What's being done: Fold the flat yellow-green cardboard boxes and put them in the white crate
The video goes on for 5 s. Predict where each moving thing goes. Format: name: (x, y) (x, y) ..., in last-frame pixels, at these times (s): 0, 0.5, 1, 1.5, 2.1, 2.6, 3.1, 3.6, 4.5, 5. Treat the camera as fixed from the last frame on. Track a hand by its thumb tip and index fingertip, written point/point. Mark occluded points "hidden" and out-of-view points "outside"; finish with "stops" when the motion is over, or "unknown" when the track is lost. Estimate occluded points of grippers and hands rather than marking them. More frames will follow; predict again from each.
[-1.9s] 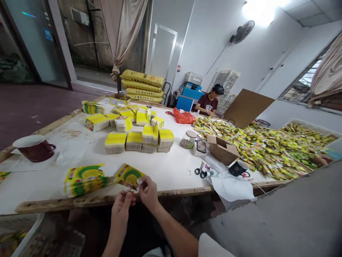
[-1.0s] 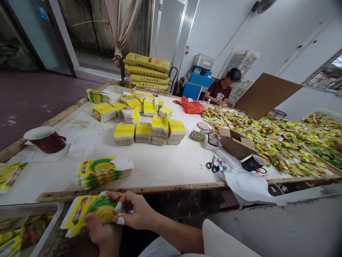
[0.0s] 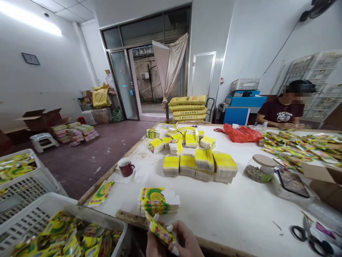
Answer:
yellow-green cardboard box: (160, 231) (164, 228) (167, 229) (170, 222) (162, 232) (165, 214) (173, 200) (181, 206) (157, 207) (156, 204)
left hand: (147, 233)/(159, 225) (157, 230)/(159, 227) (159, 231)/(160, 225) (153, 234)/(152, 227) (175, 223)/(169, 198) (167, 233)/(166, 205) (177, 213)/(171, 188) (184, 215)/(184, 196) (149, 217)/(158, 200) (146, 214)/(151, 196)
right hand: (170, 249)/(169, 236) (175, 234)/(177, 237) (177, 235)/(179, 237) (176, 227)/(177, 225) (175, 229)/(173, 236) (183, 215)/(179, 206) (180, 194)/(172, 189) (183, 193)/(176, 187) (156, 203)/(156, 208) (158, 205)/(154, 207)

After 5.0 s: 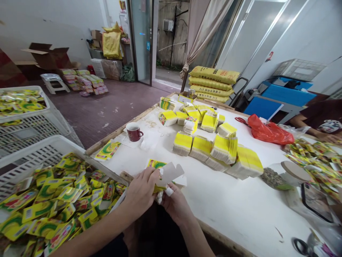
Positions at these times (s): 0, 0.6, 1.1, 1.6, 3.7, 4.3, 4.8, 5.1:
yellow-green cardboard box: (163, 181) (162, 191) (160, 182) (158, 187) hidden hidden hidden hidden
yellow-green cardboard box: hidden hidden hidden hidden (148, 177) (157, 186) (159, 186) (160, 184)
left hand: (151, 186)/(160, 173) (159, 201)/(165, 181) (156, 191)/(156, 174) (158, 195)/(156, 177) (143, 175)/(151, 168) (160, 200)/(158, 174) (157, 195)/(160, 174) (155, 187)/(160, 176)
right hand: (166, 184)/(161, 183) (165, 182)/(161, 172) (167, 189)/(165, 172) (166, 194)/(161, 189) (151, 190)/(156, 183) (165, 194)/(166, 180) (166, 180)/(159, 185) (167, 181)/(168, 189)

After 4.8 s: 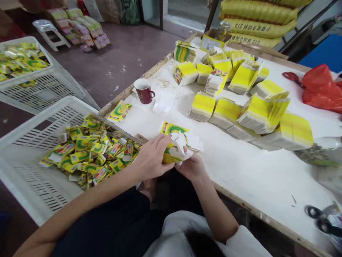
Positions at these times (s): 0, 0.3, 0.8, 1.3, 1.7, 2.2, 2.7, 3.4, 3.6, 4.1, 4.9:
yellow-green cardboard box: (174, 150) (174, 148) (176, 147) (171, 151) (172, 151) (171, 148) (170, 152) (172, 150) (166, 149) (121, 149) hidden
yellow-green cardboard box: hidden hidden hidden hidden hidden hidden hidden hidden hidden (177, 134) (203, 127)
left hand: (171, 157)/(174, 139) (169, 150)/(175, 140) (171, 150)/(176, 140) (167, 157)/(172, 144) (167, 159)/(174, 141) (167, 155)/(169, 141) (168, 159)/(170, 144) (170, 158)/(170, 141) (164, 157)/(167, 141) (126, 156)/(127, 141) (212, 142)/(202, 138)
right hand: (182, 145)/(173, 149) (183, 146)/(183, 153) (183, 153)/(182, 153) (175, 149)/(171, 139) (176, 156)/(176, 137) (182, 154)/(174, 149) (181, 161)/(174, 156) (178, 157)/(177, 145) (171, 158)/(172, 141) (193, 144)/(190, 140) (203, 147)/(212, 144)

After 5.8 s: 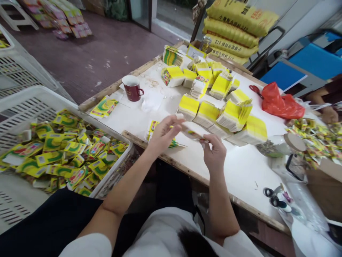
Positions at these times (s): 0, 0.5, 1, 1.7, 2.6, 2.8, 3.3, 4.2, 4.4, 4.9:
yellow-green cardboard box: (190, 131) (194, 144) (194, 143) (191, 148) (185, 143) (184, 144) (183, 143) (126, 121) hidden hidden
left hand: (182, 127)/(183, 121) (191, 153)/(195, 134) (193, 148)/(196, 134) (192, 152)/(193, 137) (181, 149)/(182, 132) (180, 151)/(182, 132) (180, 150)/(182, 131) (136, 129)/(125, 115) (123, 118)/(101, 102) (157, 127)/(152, 130)
right hand: (203, 140)/(199, 139) (213, 141)/(209, 136) (211, 140)/(200, 145) (203, 142)/(194, 141) (192, 149)/(186, 141) (190, 151)/(186, 147) (191, 151)/(187, 147) (188, 143)/(196, 126) (184, 143)/(192, 133) (179, 148)/(185, 134)

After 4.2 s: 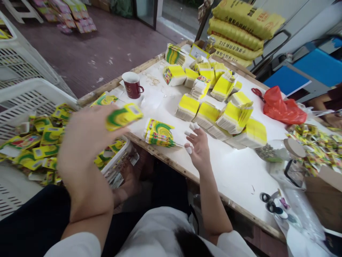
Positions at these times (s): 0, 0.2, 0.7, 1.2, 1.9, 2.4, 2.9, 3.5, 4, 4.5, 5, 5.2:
yellow-green cardboard box: hidden hidden hidden hidden (172, 126) (154, 135) (172, 130) (179, 146) (187, 145) (186, 148) (185, 151) (182, 149)
stack of flat yellow-green boxes: (162, 134) (162, 134) (164, 136) (170, 132) stops
left hand: (132, 126)/(122, 111) (120, 115)/(98, 97) (155, 126)/(150, 128) (161, 126)/(155, 122) (129, 115)/(134, 97) (131, 128)/(163, 128) (155, 128)/(170, 126) (186, 161)/(181, 134) (184, 153)/(186, 130) (190, 155)/(188, 133) (182, 161)/(187, 142) (179, 155)/(184, 138)
right hand: (185, 144)/(194, 126) (182, 143)/(190, 133) (176, 148)/(184, 134) (188, 140)/(190, 130) (179, 137)/(184, 133) (164, 154)/(170, 150) (176, 146)/(181, 142) (199, 147)/(189, 150) (206, 141)/(201, 144) unknown

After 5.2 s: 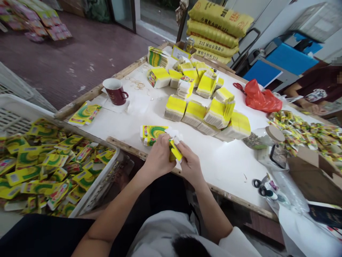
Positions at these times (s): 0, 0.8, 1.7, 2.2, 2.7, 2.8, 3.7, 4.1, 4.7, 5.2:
yellow-green cardboard box: hidden hidden (158, 132) (152, 138) (159, 136) (164, 138) (174, 144) (173, 148) (175, 152) (173, 146)
left hand: (171, 156)/(174, 139) (174, 159)/(174, 141) (116, 128)/(126, 121) (132, 140)/(148, 128) (153, 139)/(159, 135) (161, 137)/(162, 136) (175, 155)/(172, 134) (179, 155)/(170, 133) (175, 162)/(175, 144) (172, 155)/(171, 137)
right hand: (181, 154)/(175, 141) (179, 159)/(176, 152) (167, 139)/(168, 136) (165, 148)/(169, 143) (168, 148)/(171, 143) (178, 144)/(179, 143) (192, 141)/(189, 142) (179, 145)/(164, 142) (175, 153)/(170, 141) (179, 152)/(173, 142)

